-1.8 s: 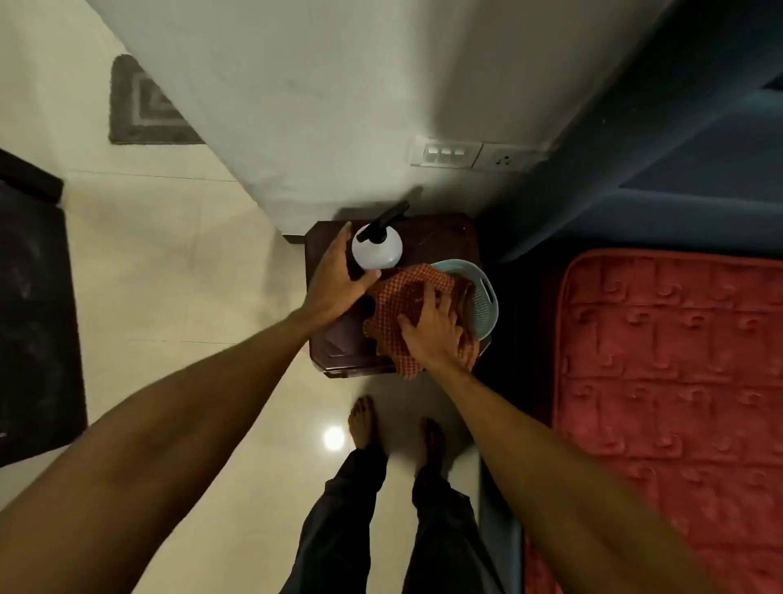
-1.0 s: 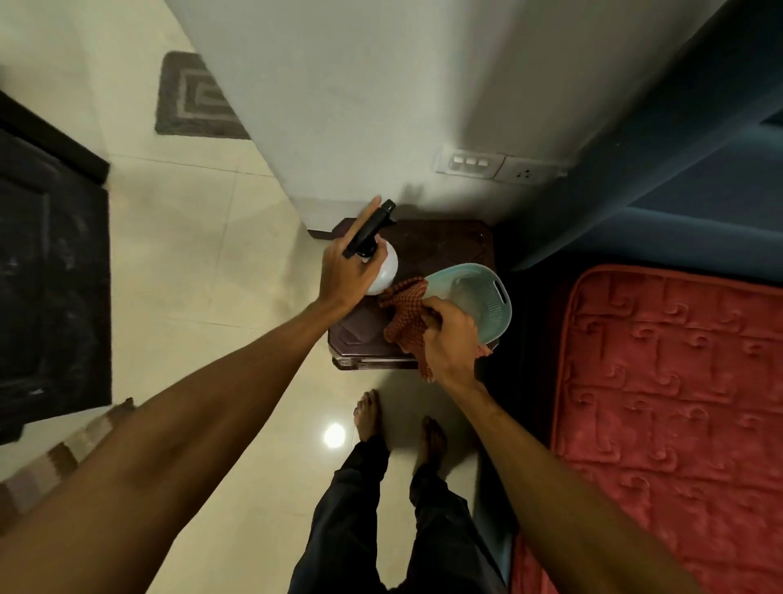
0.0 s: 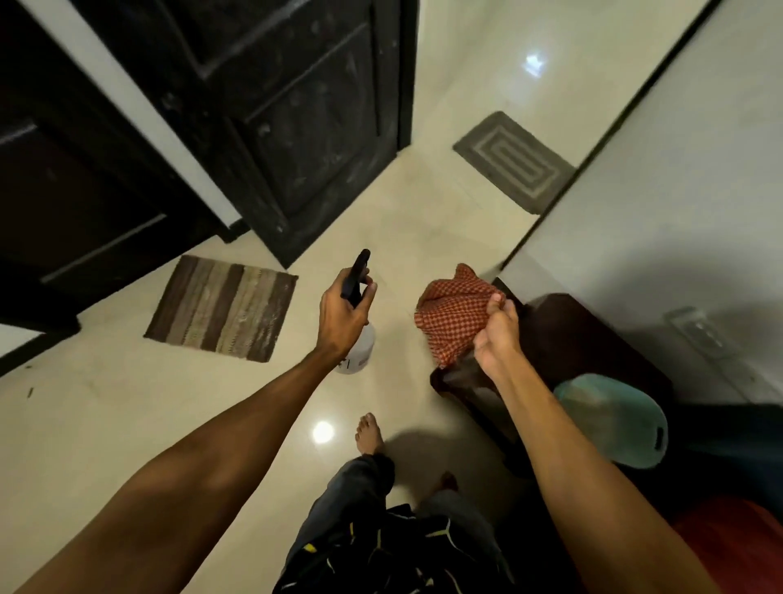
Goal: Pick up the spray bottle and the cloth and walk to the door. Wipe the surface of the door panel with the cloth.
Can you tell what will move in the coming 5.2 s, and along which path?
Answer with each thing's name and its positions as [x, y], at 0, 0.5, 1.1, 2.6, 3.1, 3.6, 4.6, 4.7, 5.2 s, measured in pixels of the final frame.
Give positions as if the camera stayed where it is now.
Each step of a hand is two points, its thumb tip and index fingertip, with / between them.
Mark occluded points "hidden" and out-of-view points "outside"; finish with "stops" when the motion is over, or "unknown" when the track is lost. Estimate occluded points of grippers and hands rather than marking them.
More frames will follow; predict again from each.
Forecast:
white spray bottle with black trigger: [355, 328] [262, 268] [262, 195] [249, 213] [274, 196] [286, 176] [295, 161] [285, 169] [240, 199]
red-orange checkered cloth: [456, 312] [347, 193] [319, 113] [205, 127] [264, 109] [275, 103] [280, 91] [296, 77] [215, 134]
left hand: [373, 283]/[365, 273] [265, 212]/[260, 216] [261, 150]/[256, 166] [228, 181]/[229, 187] [259, 159]/[259, 165] [276, 137]/[275, 145] [285, 120]/[285, 128] [272, 129]/[273, 137] [215, 165]/[218, 171]
right hand: [494, 298]/[484, 293] [377, 189]/[366, 167] [319, 108]/[320, 103] [216, 142]/[195, 122] [263, 132]/[259, 115] [287, 110]/[279, 85] [274, 110]/[261, 89] [289, 90]/[285, 61] [221, 152]/[197, 139]

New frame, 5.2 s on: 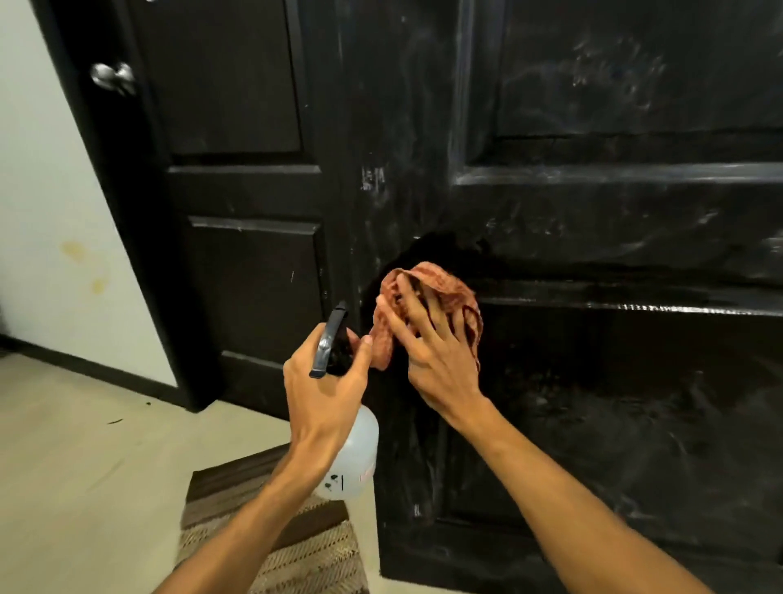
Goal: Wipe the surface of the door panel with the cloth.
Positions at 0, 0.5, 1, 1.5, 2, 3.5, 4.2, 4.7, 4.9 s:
white spray bottle with black trigger: [344, 424] [368, 431] [441, 425] [531, 409] [677, 407] outside outside outside [765, 429]
red-orange checkered cloth: [428, 309] [531, 256] [545, 299] [611, 302] outside outside outside outside outside
left hand: [367, 335]/[359, 348] [392, 353]/[388, 358] [466, 348]/[462, 355] [569, 338]/[564, 340] [725, 330]/[715, 341] outside outside outside outside
right hand: [418, 341]/[389, 290] [512, 288]/[520, 232] [518, 308]/[520, 274] [619, 300]/[624, 277] outside outside outside outside outside

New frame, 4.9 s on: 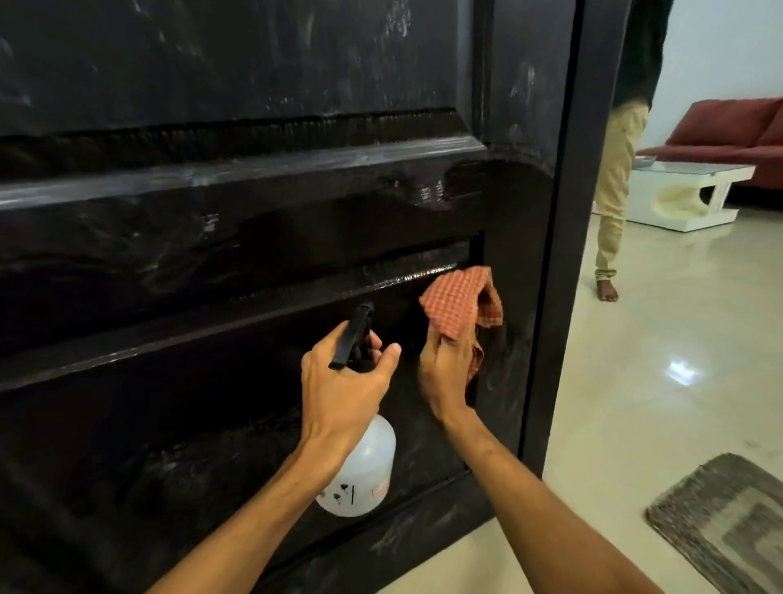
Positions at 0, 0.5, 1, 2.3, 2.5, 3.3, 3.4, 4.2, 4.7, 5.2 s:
white spray bottle with black trigger: [356, 437] [112, 566] outside outside outside outside outside outside outside outside
red-orange checkered cloth: [462, 306] [241, 334] [64, 290] outside outside outside outside outside outside outside
left hand: [395, 345]/[381, 352] [166, 417]/[145, 437] outside outside outside outside outside outside outside outside
right hand: [431, 318]/[442, 294] [227, 360]/[210, 317] [35, 329]/[5, 261] [52, 545]/outside outside outside outside outside outside outside

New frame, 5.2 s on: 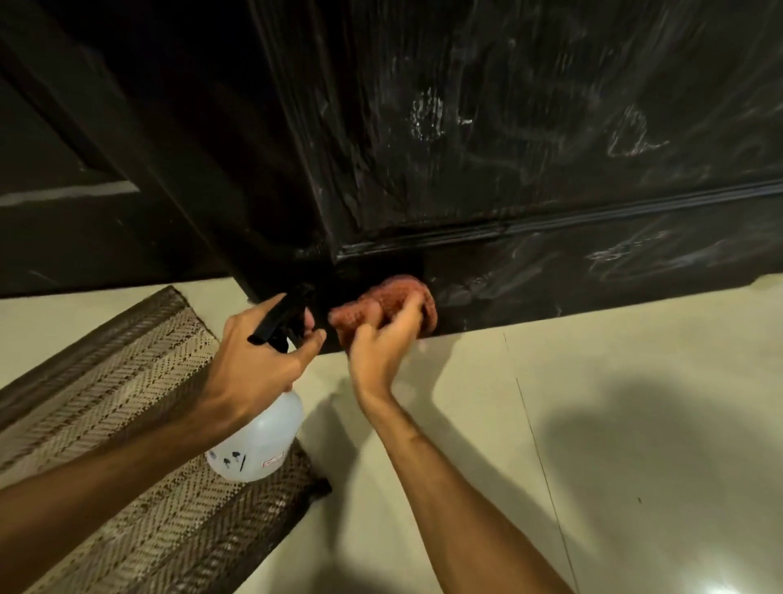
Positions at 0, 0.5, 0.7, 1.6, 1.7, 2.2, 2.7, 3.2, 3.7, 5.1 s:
white spray bottle with black trigger: [262, 405] [326, 387] [359, 374] [455, 343] [482, 329] [585, 287] [601, 299] [672, 270] [704, 250] [771, 236]
red-orange checkered cloth: [387, 310] [418, 276] [473, 325] [589, 263] [628, 227] [665, 265] [621, 266] [713, 256] [740, 257] outside
left hand: [320, 329]/[309, 329] [388, 320]/[388, 311] [423, 309]/[414, 307] [533, 280]/[527, 275] [564, 265]/[562, 259] [665, 236]/[663, 232] [674, 253]/[686, 243] [752, 239]/[754, 229] [770, 226]/[773, 216] outside
right hand: [375, 306]/[394, 282] [396, 282]/[412, 263] [475, 307]/[508, 303] [585, 268]/[600, 246] [596, 253]/[602, 228] [630, 260]/[651, 245] [586, 265]/[600, 253] [704, 250]/[707, 243] [720, 260]/[735, 246] outside

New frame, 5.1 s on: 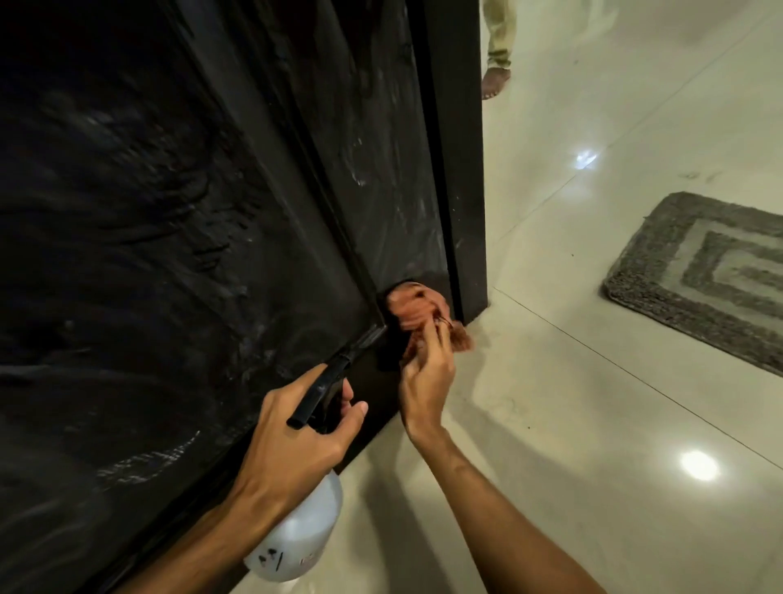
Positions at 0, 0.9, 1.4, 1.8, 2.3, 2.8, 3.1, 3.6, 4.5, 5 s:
white spray bottle with black trigger: [302, 490] [271, 466] [249, 438] [176, 469] [56, 438] outside hidden hidden hidden hidden
red-orange checkered cloth: [423, 315] [438, 241] [402, 106] [407, 159] [389, 6] outside outside outside outside outside
left hand: [360, 405]/[350, 407] [348, 348]/[335, 347] [323, 296]/[307, 296] [263, 295]/[244, 297] [162, 200]/[124, 212] outside unknown
right hand: [420, 351]/[417, 318] [392, 243]/[413, 212] [349, 145]/[339, 88] [349, 180]/[346, 161] [292, 21]/[303, 2] [120, 4]/outside outside outside outside outside

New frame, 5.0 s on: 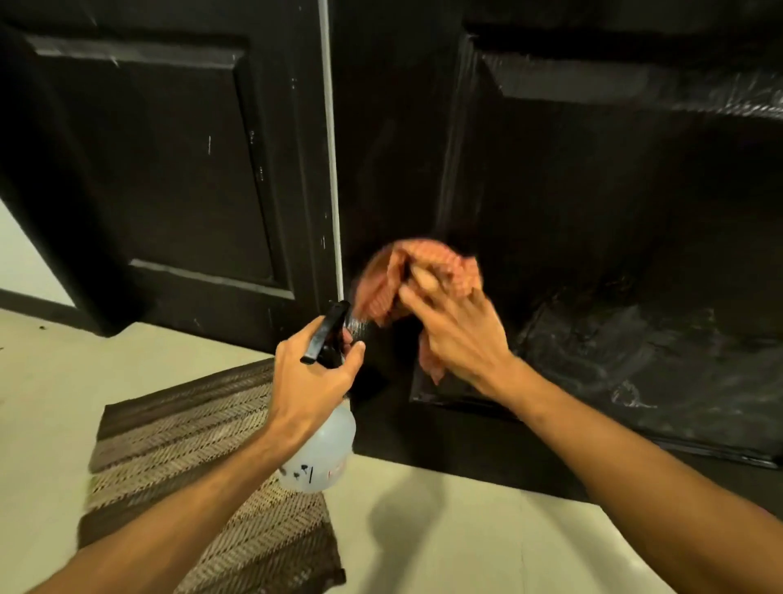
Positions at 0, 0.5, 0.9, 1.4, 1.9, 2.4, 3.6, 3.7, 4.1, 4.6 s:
white spray bottle with black trigger: [318, 421] [295, 437] [358, 444] [388, 440] [461, 436] [547, 433] [658, 428] [672, 414] [703, 403] [730, 397]
red-orange checkered cloth: [418, 287] [374, 377] [441, 366] [538, 371] [613, 405] [600, 336] [773, 389] outside [770, 417] outside
left hand: [358, 340]/[347, 348] [335, 360]/[328, 364] [405, 380]/[401, 380] [439, 381]/[434, 381] [521, 386]/[517, 386] [618, 388]/[620, 387] [755, 385]/[758, 382] [771, 369]/[776, 365] outside outside
right hand: [435, 319]/[404, 276] [428, 417]/[397, 382] [451, 418]/[432, 387] [527, 390]/[536, 359] [553, 388]/[564, 380] [559, 376]/[573, 343] [754, 376]/outside [777, 376]/[770, 376] [775, 385]/[777, 390] outside

